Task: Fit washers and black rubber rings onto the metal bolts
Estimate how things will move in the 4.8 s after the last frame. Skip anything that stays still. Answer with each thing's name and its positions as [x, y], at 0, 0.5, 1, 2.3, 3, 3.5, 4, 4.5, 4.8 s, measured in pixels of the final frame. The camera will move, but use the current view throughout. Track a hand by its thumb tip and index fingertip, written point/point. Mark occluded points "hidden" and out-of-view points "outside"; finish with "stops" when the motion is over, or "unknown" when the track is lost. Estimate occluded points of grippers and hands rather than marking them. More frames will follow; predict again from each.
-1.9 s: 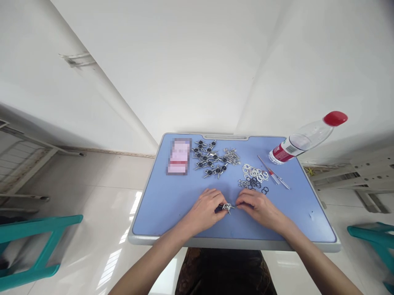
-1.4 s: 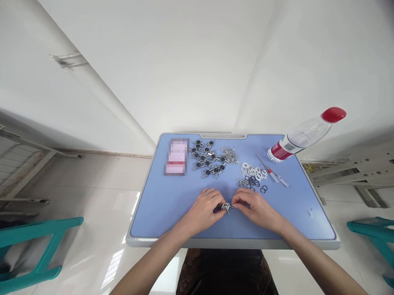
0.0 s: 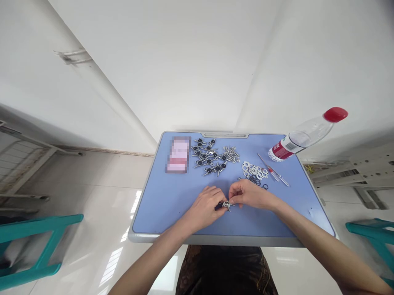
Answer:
small silver screwdriver: [283, 179] [283, 179] [283, 179] [280, 172] [240, 196] [238, 197] [234, 200] stops
right hand: [231, 202]/[232, 203] [231, 201]/[233, 203] [234, 196]/[236, 199] [280, 173]/[277, 170] [239, 195]/[235, 196] [237, 197]/[233, 196] [237, 200]/[228, 194] stops

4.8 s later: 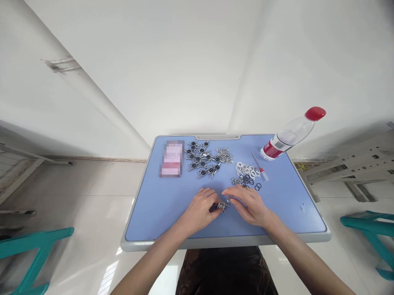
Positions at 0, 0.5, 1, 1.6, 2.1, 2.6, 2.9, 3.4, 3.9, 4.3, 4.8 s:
right hand: [231, 201]/[224, 194] [233, 202]/[223, 193] [231, 201]/[222, 196] [230, 202]/[221, 194] [233, 200]/[223, 191] [230, 202]/[223, 196] [231, 201]/[223, 195] [238, 197]/[231, 189] [234, 200]/[226, 195] [233, 203]/[222, 194] [232, 200]/[224, 193]

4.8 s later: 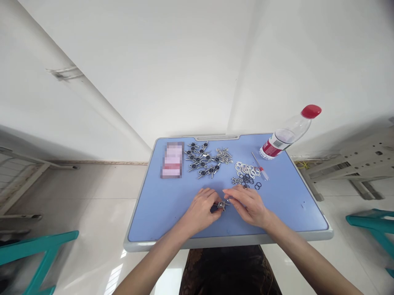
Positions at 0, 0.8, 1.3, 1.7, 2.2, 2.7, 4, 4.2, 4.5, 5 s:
small silver screwdriver: [228, 201] [230, 198] [228, 200] [227, 200] [229, 200] [231, 196] [242, 187] stops
left hand: [217, 207]/[219, 207] [218, 207]/[220, 206] [222, 207]/[223, 206] [221, 207]/[224, 205] [222, 207]/[224, 205] [221, 207]/[224, 204] [218, 206]/[234, 196] [221, 207]/[229, 195] [225, 212]/[229, 197] [224, 205]/[228, 204]
right hand: [232, 199]/[223, 193] [236, 198]/[225, 186] [234, 199]/[224, 191] [229, 200]/[225, 194] [233, 200]/[225, 190] [235, 194]/[232, 187] [249, 180]/[248, 174] [249, 180]/[248, 174] [248, 180]/[248, 174] [246, 183]/[246, 178]

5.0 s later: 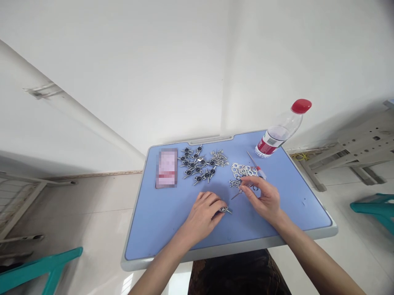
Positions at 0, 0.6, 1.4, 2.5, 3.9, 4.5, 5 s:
small silver screwdriver: [239, 193] [237, 199] [233, 210] [232, 209] [231, 206] [231, 205] [232, 201]
right hand: [243, 187]/[242, 182] [240, 194]/[236, 189] [231, 211]/[231, 211] [230, 208]/[230, 211] [232, 215]/[222, 213] [231, 214]/[226, 214] [231, 199]/[225, 197]

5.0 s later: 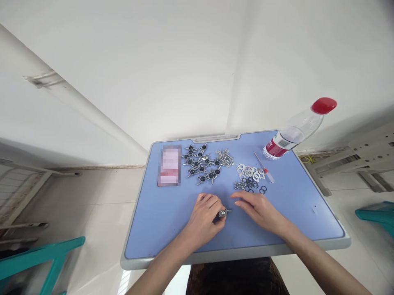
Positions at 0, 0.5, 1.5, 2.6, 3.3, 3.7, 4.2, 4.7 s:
small silver screwdriver: [237, 204] [238, 207] [228, 212] [229, 208] [231, 207] [247, 196] [235, 206] [234, 206]
right hand: [236, 202]/[230, 200] [241, 203]/[238, 198] [228, 215]/[220, 208] [231, 213]/[216, 197] [231, 212]/[221, 194] [245, 198]/[235, 192] [232, 210]/[233, 211] [233, 211]/[230, 213]

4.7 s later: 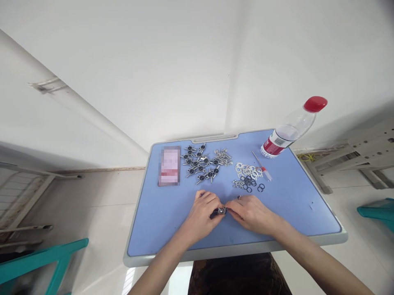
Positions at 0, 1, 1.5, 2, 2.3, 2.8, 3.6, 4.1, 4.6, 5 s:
small silver screwdriver: [233, 204] [232, 204] [233, 204] [234, 203] [238, 199] [255, 182] [248, 187] [246, 194] [235, 199] [235, 199]
right hand: [232, 209]/[229, 211] [233, 208]/[233, 211] [232, 208]/[234, 212] [232, 208]/[233, 212] [233, 206]/[231, 204] [249, 180]/[246, 182] [245, 187]/[243, 188] [237, 194]/[236, 198] [226, 205]/[225, 210] [226, 204]/[226, 208]

